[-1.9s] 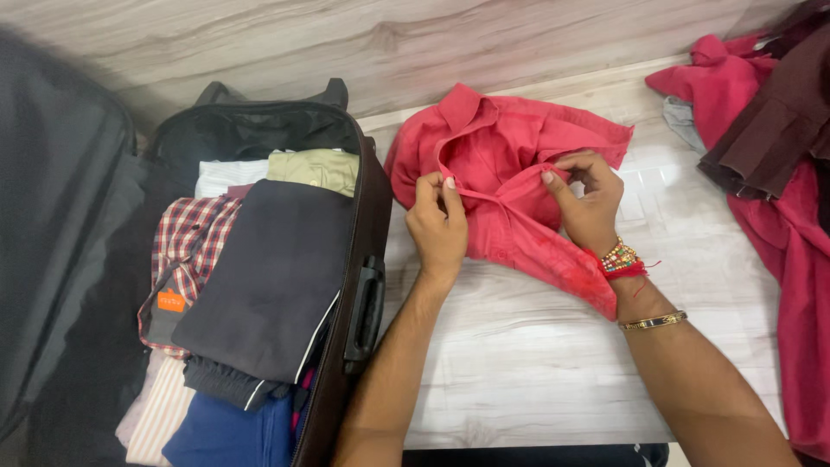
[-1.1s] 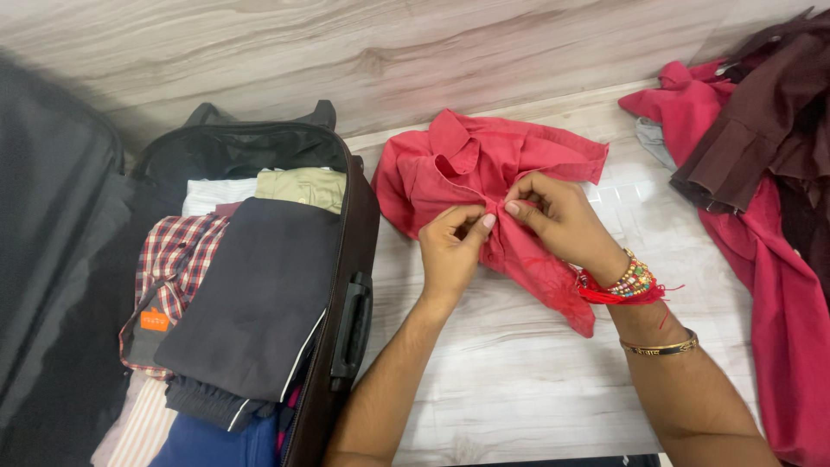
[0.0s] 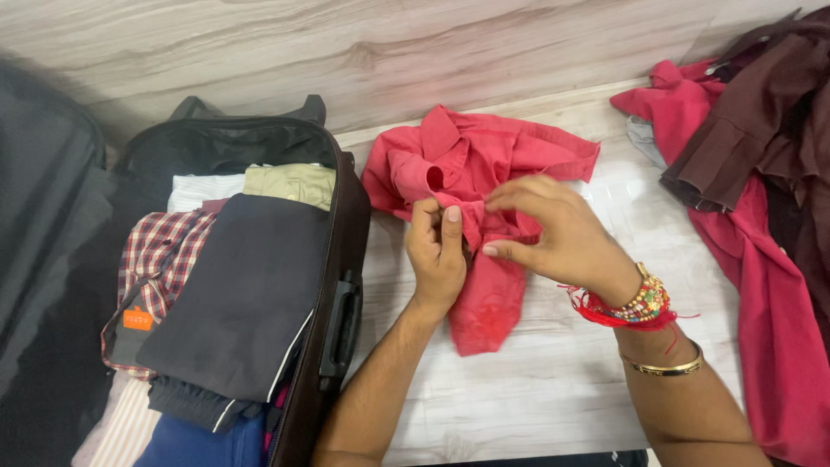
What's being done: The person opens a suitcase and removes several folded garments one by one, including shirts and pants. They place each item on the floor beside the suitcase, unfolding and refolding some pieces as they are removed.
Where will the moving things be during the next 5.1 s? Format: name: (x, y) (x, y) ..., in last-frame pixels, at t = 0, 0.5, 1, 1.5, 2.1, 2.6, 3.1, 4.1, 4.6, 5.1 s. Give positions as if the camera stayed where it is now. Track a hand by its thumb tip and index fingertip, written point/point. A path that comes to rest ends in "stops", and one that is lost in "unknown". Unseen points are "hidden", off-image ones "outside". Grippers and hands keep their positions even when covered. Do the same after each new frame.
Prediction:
coral red shirt: (476, 195) (479, 192) (473, 194) (465, 190) (559, 264) (587, 344) (570, 324) (716, 408) outside outside
left hand: (454, 209)/(453, 210) (484, 215)/(476, 222) (475, 215)/(467, 221) (483, 218)/(478, 214) (403, 260)/(413, 237) (487, 265)/(448, 283) (441, 239)/(428, 235) (530, 204)/(509, 224) outside outside
right hand: (492, 242)/(495, 206) (507, 214)/(509, 210) (496, 234)/(498, 219) (491, 239)/(496, 226) outside/(775, 260) (699, 231)/(690, 226) (579, 188)/(580, 160) (749, 252)/(738, 224) outside outside

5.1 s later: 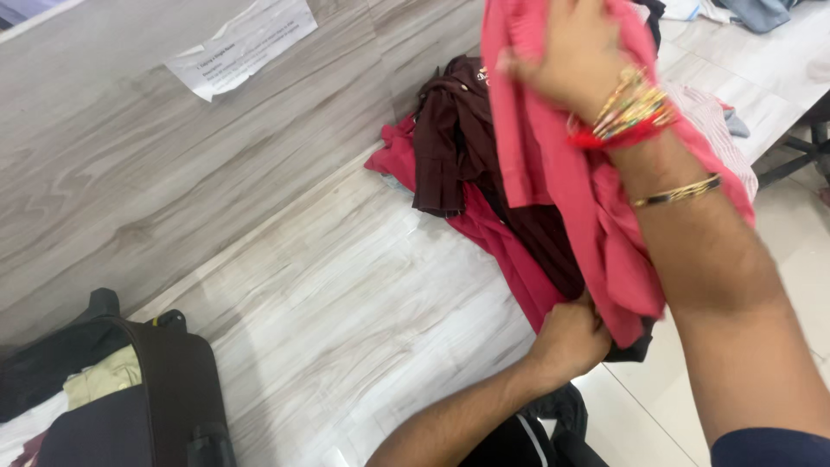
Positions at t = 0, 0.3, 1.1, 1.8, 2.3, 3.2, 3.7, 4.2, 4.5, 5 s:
coral red shirt: (603, 182) (544, 172) (472, 255) stops
dark gray track pants with white piping: (97, 435) (97, 435) (97, 435) outside outside (230, 352) (342, 422) (358, 355) (364, 358) outside
left hand: (612, 325)/(601, 312) (514, 353)/(496, 343) outside outside outside outside (305, 402)/(296, 382) (242, 418)/(247, 396) (293, 426)/(289, 367) outside
right hand: (486, 113)/(518, 39) (469, 212)/(480, 163) outside/(127, 459) outside outside (204, 349)/(177, 320) (307, 387)/(312, 370) (459, 263)/(474, 242) (338, 450)/(322, 394) outside

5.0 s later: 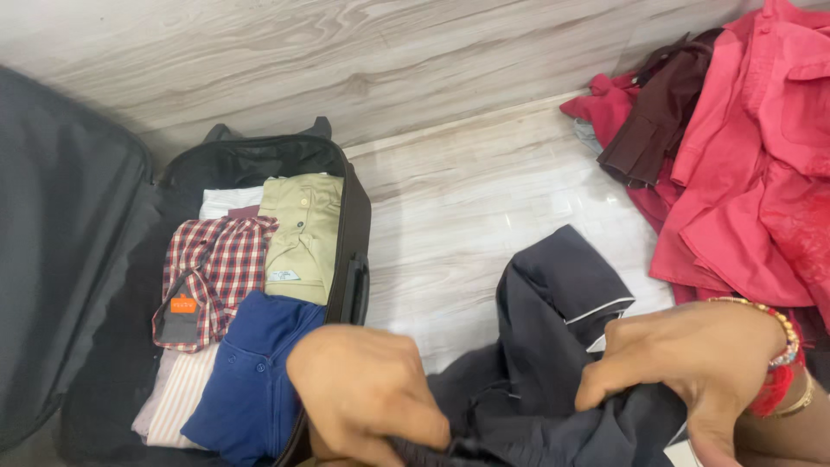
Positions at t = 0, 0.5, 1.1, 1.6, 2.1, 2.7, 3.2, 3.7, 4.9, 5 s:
dark gray track pants with white piping: (551, 370) (530, 198) (551, 229) (714, 236) outside (827, 200) stops
left hand: outside/(425, 446) (497, 181)/(478, 165) (558, 135)/(568, 110) (657, 350)/(653, 226) (822, 420)/(779, 341) (561, 312)/(558, 292) (334, 340)/(311, 320) (211, 306)/(185, 315) (244, 301)/(169, 274) (245, 302)/(166, 274)
right hand: (709, 456)/(611, 404) (600, 140)/(586, 132) (595, 193)/(583, 167) (786, 202)/(803, 177) unknown

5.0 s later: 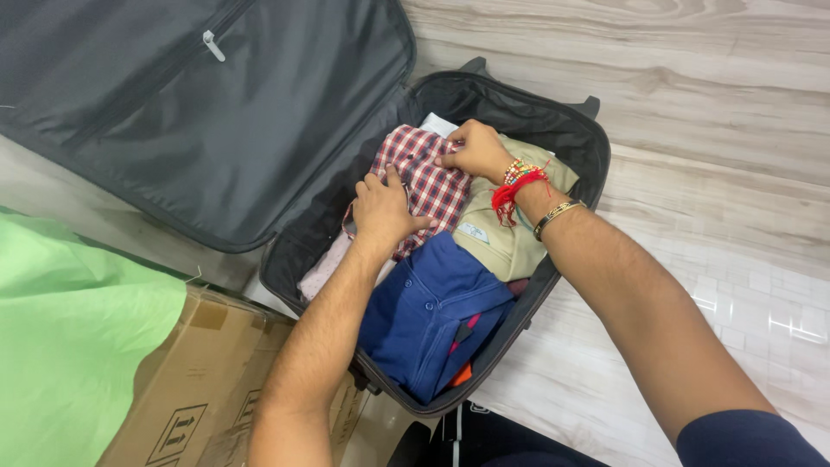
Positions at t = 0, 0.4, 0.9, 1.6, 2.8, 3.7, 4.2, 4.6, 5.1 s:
red plaid shirt: (421, 179) (447, 172) outside (773, 289) (792, 244) (795, 241) (803, 240) (793, 239) (790, 238)
left hand: (435, 228)/(385, 167) (440, 194)/(385, 127) (766, 150)/(773, 85) (752, 295)/(780, 281) (741, 242)/(762, 234) (750, 234)/(745, 233) (751, 233)/(744, 233) (765, 240)/(762, 235) (773, 241)/(772, 236)
right hand: (439, 165)/(447, 149) (469, 142)/(470, 129) (749, 327)/(765, 307) (793, 310)/(806, 285) (766, 253)/(779, 257) (768, 243)/(776, 248) (784, 240)/(796, 244) (767, 237)/(771, 249) (780, 236)/(769, 244)

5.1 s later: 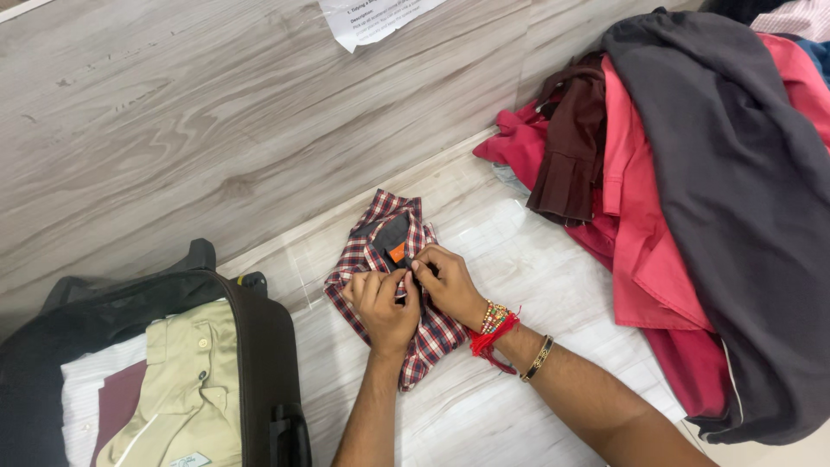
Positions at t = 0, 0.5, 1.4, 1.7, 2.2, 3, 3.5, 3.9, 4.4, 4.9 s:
red plaid shirt: (398, 285) (399, 281) (392, 274) (388, 271) (387, 268) (381, 270) (377, 266) stops
left hand: (411, 274)/(405, 273) (386, 293)/(381, 280) (422, 279)/(416, 278) (417, 275)/(415, 279) (414, 279)/(410, 277) (398, 277)/(397, 271) (402, 276)/(395, 271) (405, 277)/(398, 270) (398, 282)/(393, 277) (401, 295)/(404, 268)
right hand: (415, 263)/(418, 270) (440, 223)/(435, 234) (417, 273)/(430, 267) (413, 264)/(422, 263) (412, 264)/(421, 271) (401, 274)/(406, 266) (403, 268)/(410, 265) (407, 268)/(417, 265) (404, 272)/(411, 275) (424, 243)/(428, 245)

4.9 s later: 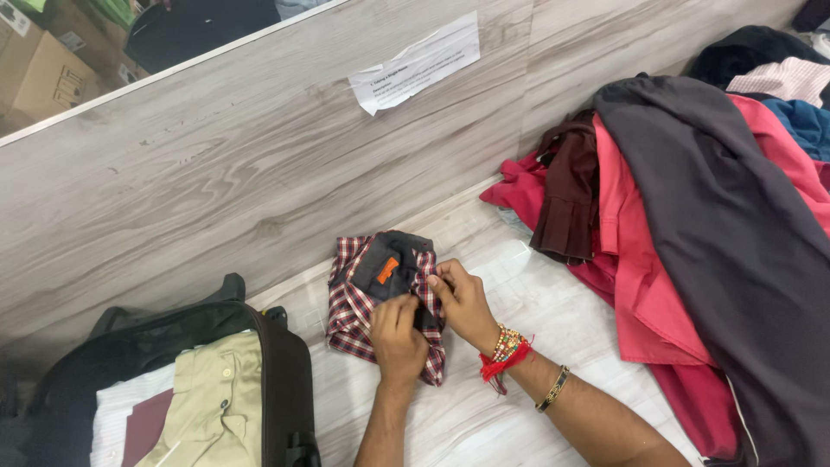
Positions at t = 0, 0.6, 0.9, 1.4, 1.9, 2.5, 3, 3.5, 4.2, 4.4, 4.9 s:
red plaid shirt: (385, 301) (384, 303) (383, 307) (409, 309) (459, 383) (459, 389) (461, 367) (459, 354) (446, 338) (443, 333) (446, 329)
left hand: (411, 326)/(414, 301) (403, 311)/(402, 313) (408, 314)/(407, 313) (371, 339)/(376, 333) (374, 364)/(384, 365) (420, 352)/(407, 329) (420, 311)/(418, 310) (397, 314)/(398, 310) (441, 321)/(427, 318) (438, 318)/(429, 313) (430, 317)/(422, 313)
right hand: (431, 278)/(435, 280) (405, 313)/(413, 294) (410, 311)/(413, 304) (463, 264)/(459, 276) (520, 296)/(511, 290) (425, 350)/(442, 341) (424, 303)/(423, 307) (444, 273)/(441, 276) (426, 320)/(439, 308) (429, 310)/(436, 304) (424, 308)/(433, 310)

